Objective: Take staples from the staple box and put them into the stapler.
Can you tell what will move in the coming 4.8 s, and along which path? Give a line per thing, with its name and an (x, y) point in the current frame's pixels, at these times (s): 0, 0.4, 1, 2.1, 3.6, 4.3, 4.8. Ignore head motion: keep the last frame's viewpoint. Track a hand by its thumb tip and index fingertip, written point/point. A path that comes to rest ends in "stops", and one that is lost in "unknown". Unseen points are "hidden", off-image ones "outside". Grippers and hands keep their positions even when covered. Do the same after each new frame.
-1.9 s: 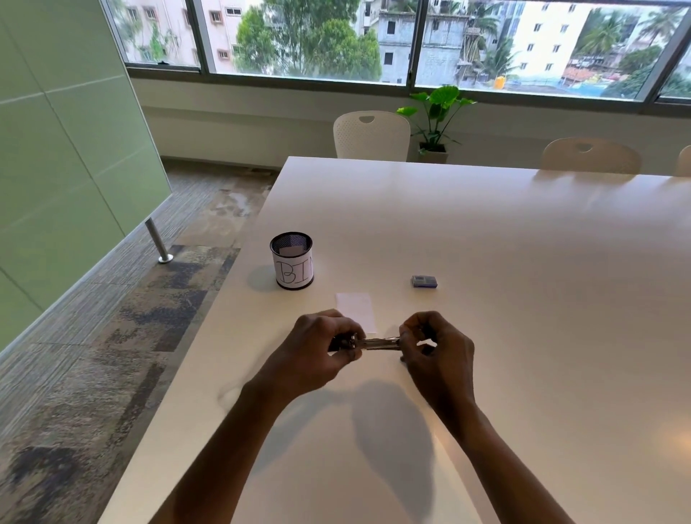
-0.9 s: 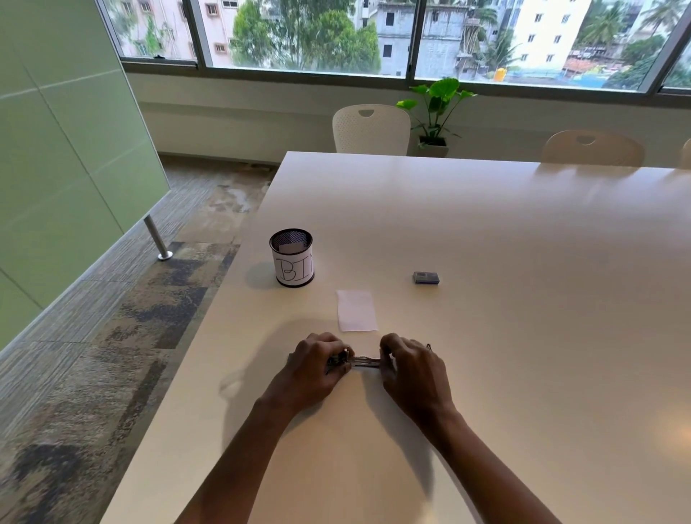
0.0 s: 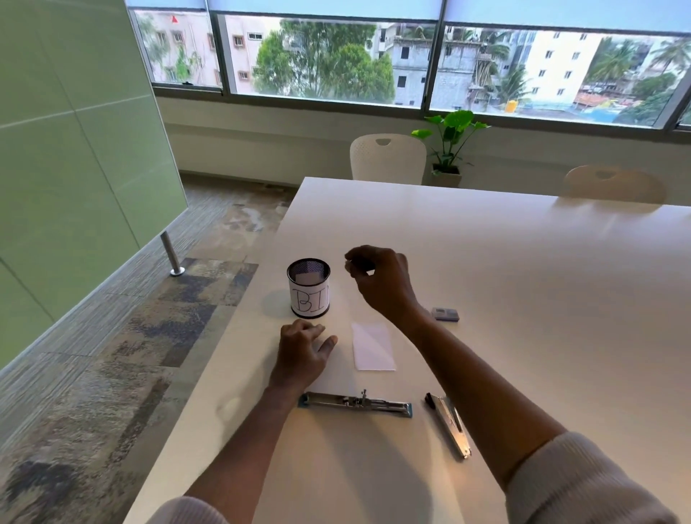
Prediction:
left hand: (333, 341)/(319, 329) (335, 338)/(321, 327) (337, 335)/(322, 325) (445, 305)/(435, 306) (438, 308)/(433, 308) stops
right hand: (351, 264)/(348, 256) (322, 267)/(310, 261) (374, 271)/(371, 268) (459, 322)/(457, 311) (461, 316)/(468, 317) (474, 313)/(476, 317) (465, 326)/(466, 328)

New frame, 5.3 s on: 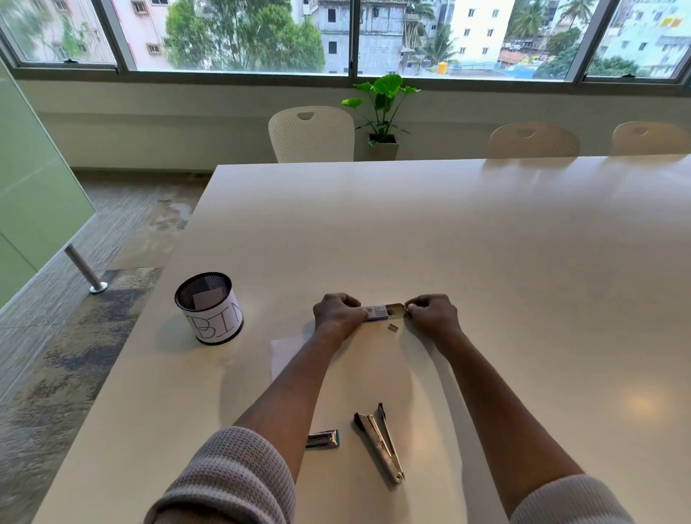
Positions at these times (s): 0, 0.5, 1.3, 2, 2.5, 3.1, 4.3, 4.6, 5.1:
metal stapler with blue tips: (320, 440) (320, 440) (320, 440) (320, 440) (320, 440) (277, 450) (286, 457) (284, 452) (285, 449)
short strip of staples: (393, 327) (393, 327) (393, 327) (391, 328) (333, 361) (320, 402) (303, 354) (305, 381) (292, 393)
left hand: (365, 309)/(361, 306) (366, 309)/(361, 307) (367, 309)/(360, 307) (337, 292)/(335, 285) (287, 389)/(279, 361) (291, 455)/(290, 436) (280, 421)/(298, 410) (277, 412)/(293, 406) (281, 410)/(296, 402)
right hand: (412, 308)/(405, 307) (403, 314)/(399, 307) (392, 318)/(385, 310) (391, 330)/(392, 328) (334, 372)/(339, 363) (318, 413)/(319, 401) (308, 364)/(305, 351) (308, 385)/(306, 380) (293, 405)/(288, 394)

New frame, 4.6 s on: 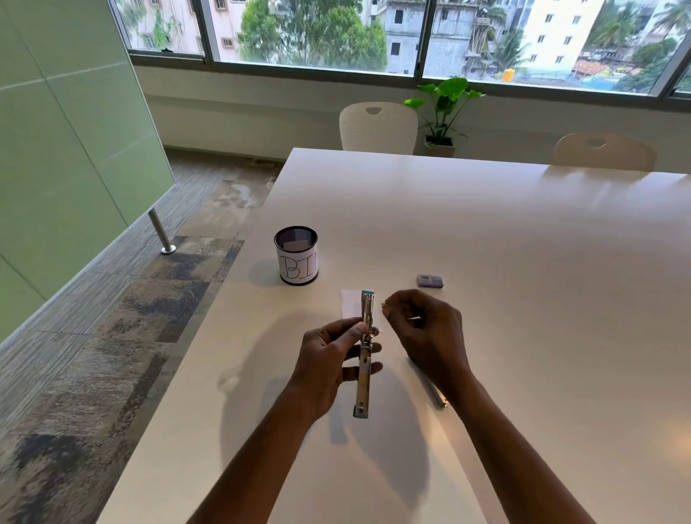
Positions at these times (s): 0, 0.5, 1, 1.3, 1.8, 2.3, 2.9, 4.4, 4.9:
metal stapler with blue tips: (365, 351) (366, 349) (367, 350) (366, 354) (370, 360) (375, 367) (367, 356) (362, 346) (378, 337)
short strip of staples: (383, 306) (371, 314) (368, 316) (368, 321) hidden hidden hidden hidden hidden
left hand: (360, 324)/(373, 321) (364, 322)/(375, 320) (363, 323)/(376, 320) (360, 329)/(375, 324) (363, 336)/(378, 331) (367, 341)/(382, 335) (360, 332)/(372, 327) (352, 327)/(361, 319) (367, 342)/(380, 330)
right hand: (387, 307)/(386, 302) (373, 321)/(369, 312) (376, 325)/(367, 314) (373, 325)/(367, 316) (372, 325)/(374, 313) (377, 311)/(374, 308) (374, 332)/(370, 324) (372, 381)/(369, 345) (387, 316)/(380, 304)

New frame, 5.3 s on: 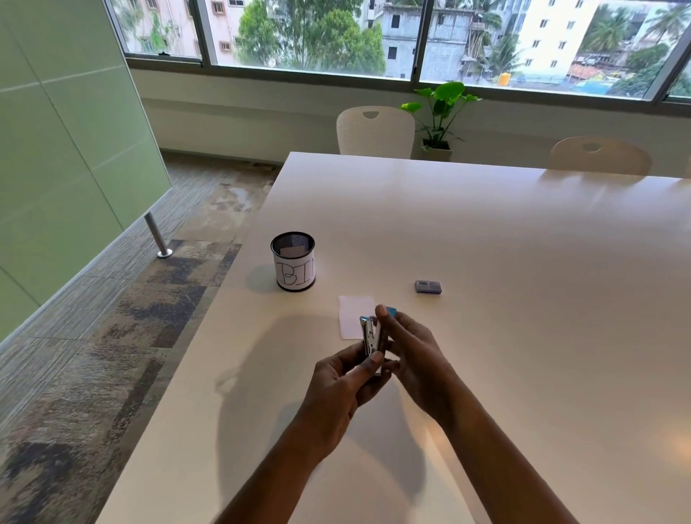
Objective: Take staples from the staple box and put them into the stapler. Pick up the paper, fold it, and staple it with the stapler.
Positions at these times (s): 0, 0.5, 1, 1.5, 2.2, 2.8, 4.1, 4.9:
metal stapler with blue tips: (375, 340) (381, 347) (376, 351) (373, 348) (359, 365) stops
small white paper: (354, 314) (354, 314) (354, 314) (354, 314) (354, 314) (359, 313) (361, 299) (374, 272)
left hand: (377, 354)/(385, 337) (382, 357)/(390, 339) (375, 361)/(384, 346) (384, 383)/(359, 308) (367, 400)/(352, 333) (349, 330)/(334, 286) (350, 309)/(337, 284) (358, 279)/(361, 283)
right hand: (376, 312)/(368, 314) (379, 303)/(362, 320) (365, 309)/(356, 322) (356, 319)/(372, 338) (344, 345)/(368, 351) (371, 325)/(375, 283) (373, 307)/(382, 283) (391, 278)/(380, 281)

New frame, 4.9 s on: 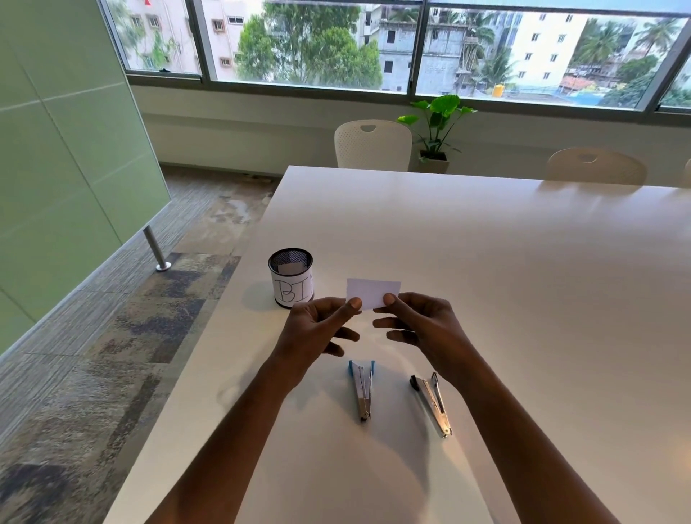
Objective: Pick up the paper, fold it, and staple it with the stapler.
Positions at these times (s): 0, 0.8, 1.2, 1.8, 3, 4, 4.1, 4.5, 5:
small white paper: (373, 294) (372, 319) (372, 332) (370, 332) (370, 331) (385, 319) (386, 318) (377, 323) (360, 324)
left hand: (356, 300)/(359, 303) (363, 318)/(359, 290) (362, 321)/(362, 302) (361, 320)/(363, 305) (358, 316)/(360, 306) (370, 335)/(365, 313) (370, 335)/(364, 312) (358, 341)/(353, 320) (342, 339)/(340, 326)
right hand: (390, 298)/(379, 300) (389, 314)/(382, 319) (387, 319)/(384, 319) (383, 321)/(383, 305) (383, 317)/(387, 304) (374, 331)/(381, 313) (374, 330)/(380, 312) (396, 330)/(396, 323) (396, 336)/(394, 331)

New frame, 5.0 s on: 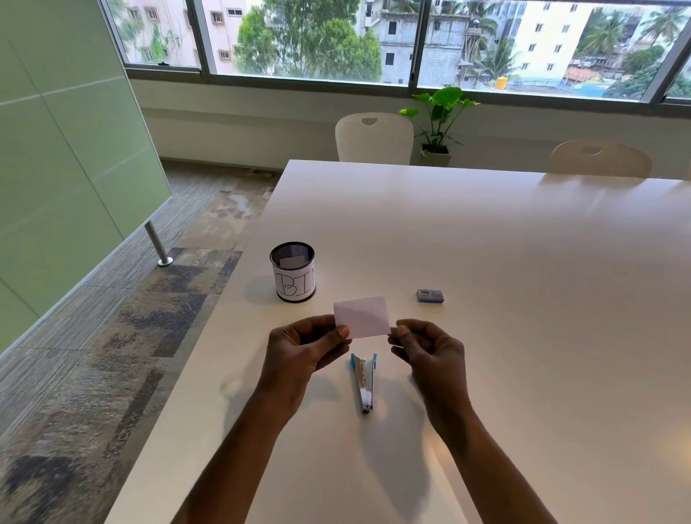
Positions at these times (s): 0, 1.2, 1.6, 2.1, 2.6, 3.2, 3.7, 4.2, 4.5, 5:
metal stapler with blue tips: (365, 382) (371, 358) (378, 342) (380, 344) (382, 345) (378, 359) (361, 374) (363, 388) stops
small white paper: (362, 317) (361, 307) (366, 312) (367, 314) (370, 313) (346, 301) (353, 307) (360, 311) (373, 315) (372, 320)
left hand: (344, 332)/(342, 319) (343, 322)/(338, 307) (351, 327)/(344, 311) (352, 329)/(346, 314) (356, 329)/(351, 315) (328, 315)/(325, 303) (335, 319)/(333, 308) (341, 321)/(336, 309) (364, 323)/(360, 310) (375, 324)/(377, 315)
right hand: (397, 329)/(395, 324) (367, 335)/(353, 327) (376, 312)/(357, 315) (374, 314)/(358, 316) (376, 316)/(362, 318) (364, 333)/(373, 346) (343, 362)/(366, 367) (369, 316)/(369, 315) (385, 316)/(375, 314) (388, 323)/(376, 321)

